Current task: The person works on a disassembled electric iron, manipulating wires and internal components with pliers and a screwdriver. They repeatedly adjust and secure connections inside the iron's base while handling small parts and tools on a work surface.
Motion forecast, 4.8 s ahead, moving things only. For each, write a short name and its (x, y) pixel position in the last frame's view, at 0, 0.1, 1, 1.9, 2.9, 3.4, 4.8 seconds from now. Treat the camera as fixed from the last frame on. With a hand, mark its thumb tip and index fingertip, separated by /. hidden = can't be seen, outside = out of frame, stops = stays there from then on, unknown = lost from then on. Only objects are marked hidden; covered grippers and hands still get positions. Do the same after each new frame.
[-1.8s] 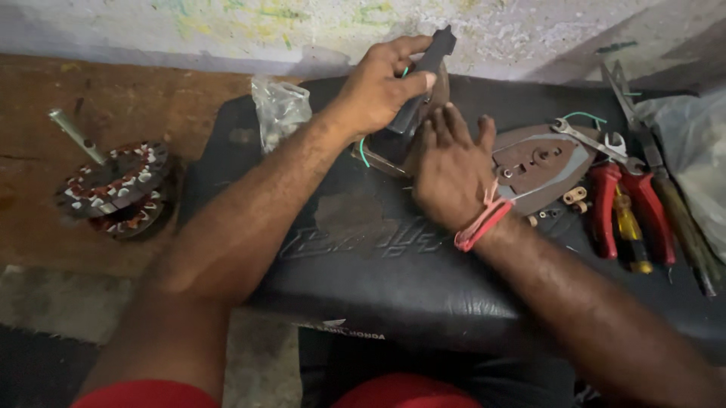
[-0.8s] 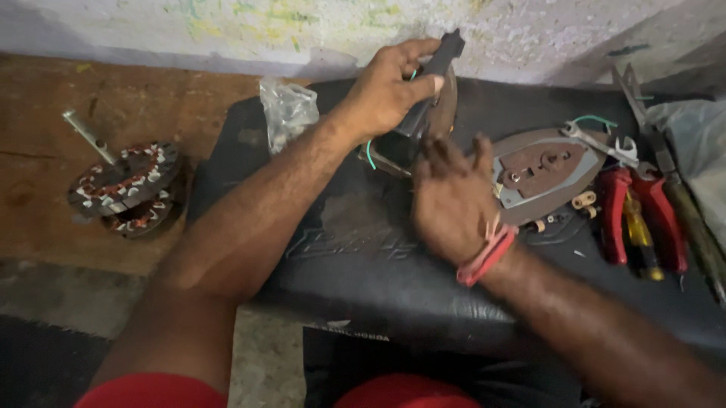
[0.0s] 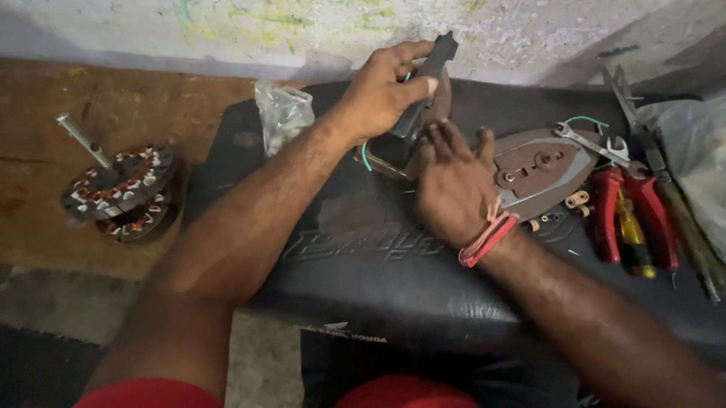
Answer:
iron cover with black handle: (421, 112) (419, 114) (418, 112) (420, 118) (408, 128) stops
small brown sandpaper piece: hidden hidden hidden (468, 107) (449, 95) (448, 86) hidden
left hand: (431, 85)/(433, 45) (433, 87)/(435, 45) (435, 84)/(439, 46) (433, 86)/(435, 46) (418, 107)/(431, 52) (412, 111)/(423, 59) (411, 111)/(428, 66)
right hand: (431, 162)/(431, 122) (433, 150)/(436, 113) (433, 144)/(433, 110) (474, 106)/(473, 99) (456, 99)/(458, 90) (445, 92)/(459, 83) (436, 101)/(454, 96)

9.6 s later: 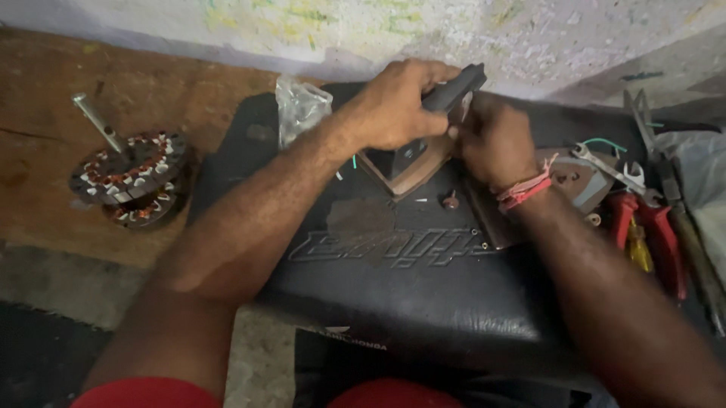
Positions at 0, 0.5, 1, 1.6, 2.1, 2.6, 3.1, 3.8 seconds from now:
iron cover with black handle: (428, 138) (430, 133) (429, 135) (431, 133) (496, 122) (484, 121) (432, 133) (436, 131)
small brown sandpaper piece: hidden hidden hidden (525, 75) (515, 97) (506, 116) (499, 133) (497, 144)
left hand: (450, 123)/(464, 69) (446, 116)/(462, 58) (444, 122)/(458, 71) (443, 122)/(459, 68) (457, 149)/(499, 67) (467, 136)/(492, 61) (434, 83)/(432, 92) (432, 101)/(422, 80)
right hand: (458, 116)/(474, 113) (460, 110)/(477, 109) (456, 110)/(475, 111) (531, 54)/(539, 69) (571, 50)/(587, 58) (545, 86)/(556, 73) (512, 130)/(501, 117) (713, 230)/(711, 240)

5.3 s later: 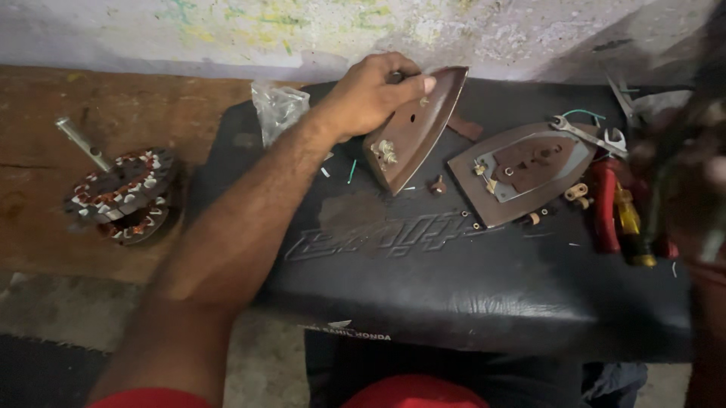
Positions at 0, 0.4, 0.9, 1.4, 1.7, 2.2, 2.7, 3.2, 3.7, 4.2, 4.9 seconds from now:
large pliers with dark olive handles: (669, 164) (507, 128) (488, 111) (487, 114) (483, 113) (484, 117) (484, 116) (481, 118) (482, 116) (494, 98) (656, 174)
left hand: (429, 85)/(418, 81) (428, 81)/(420, 84) (428, 81)/(422, 85) (429, 84)/(423, 85) (428, 83)/(423, 85) (429, 83)/(423, 86) (430, 84)/(424, 91) (429, 86)/(424, 87) (428, 84)/(422, 91) (424, 80)/(416, 91) (376, 99)/(374, 88)
right hand: (628, 151)/(637, 129) (546, 143)/(533, 133) (529, 136)/(540, 128) (513, 161)/(521, 124) (509, 156)/(496, 115) (514, 145)/(518, 119) (508, 152)/(506, 110) (507, 145)/(516, 122) (516, 162)/(523, 137) (520, 137)/(523, 111) (637, 204)/(657, 178)

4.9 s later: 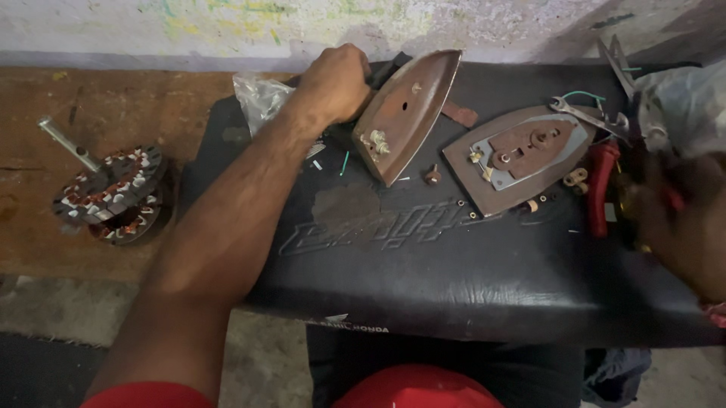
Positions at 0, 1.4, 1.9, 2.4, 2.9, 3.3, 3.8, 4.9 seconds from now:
iron cover with black handle: (402, 111) (412, 64) (417, 66) (423, 72) (422, 87) (424, 89) (422, 90) (419, 80)
iron soleplate: (517, 158) (496, 133) (500, 138) stops
large pliers with dark olive handles: (655, 153) (653, 171) stops
small brown sandpaper piece: (459, 114) (459, 114) (458, 87) (466, 95) hidden hidden hidden hidden
left hand: (366, 90)/(364, 79) (380, 32)/outside (381, 37)/outside (388, 48)/(356, 2) (387, 55)/(366, 5) (388, 57)/outside (377, 59)/(381, 8) (379, 48)/(370, 7)
right hand: (635, 184)/(656, 158) (448, 174)/(468, 87) (462, 124)/(458, 93) (460, 122)/(457, 95) (464, 128)/(462, 91) (463, 122)/(468, 88) (452, 110)/(466, 98) (493, 95)/(503, 93)

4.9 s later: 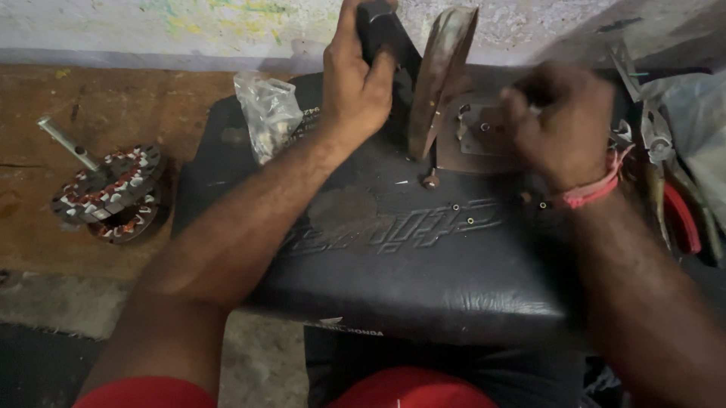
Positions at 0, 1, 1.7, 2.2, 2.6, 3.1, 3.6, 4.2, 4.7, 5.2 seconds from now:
iron cover with black handle: (428, 77) (443, 82) (458, 85) (469, 82) (472, 75) (486, 78) (499, 81) (487, 83) (461, 71) (463, 53)
left hand: (387, 43)/(380, 1) (398, 60)/(399, 18) (416, 63)/(419, 13) (427, 68)/(429, 23) (433, 63)/(427, 8) (434, 80)/outside (445, 89)/(430, 2) (430, 86)/outside (428, 57)/outside (436, 31)/outside
right hand: (503, 93)/(514, 91) (456, 133)/(466, 128) (465, 141)/(471, 128) (474, 139)/(479, 136) (470, 134)/(479, 126) (468, 139)/(471, 130) (475, 136)/(476, 116) (484, 193)/(496, 91) (474, 181)/(508, 98) (464, 167)/(523, 108)

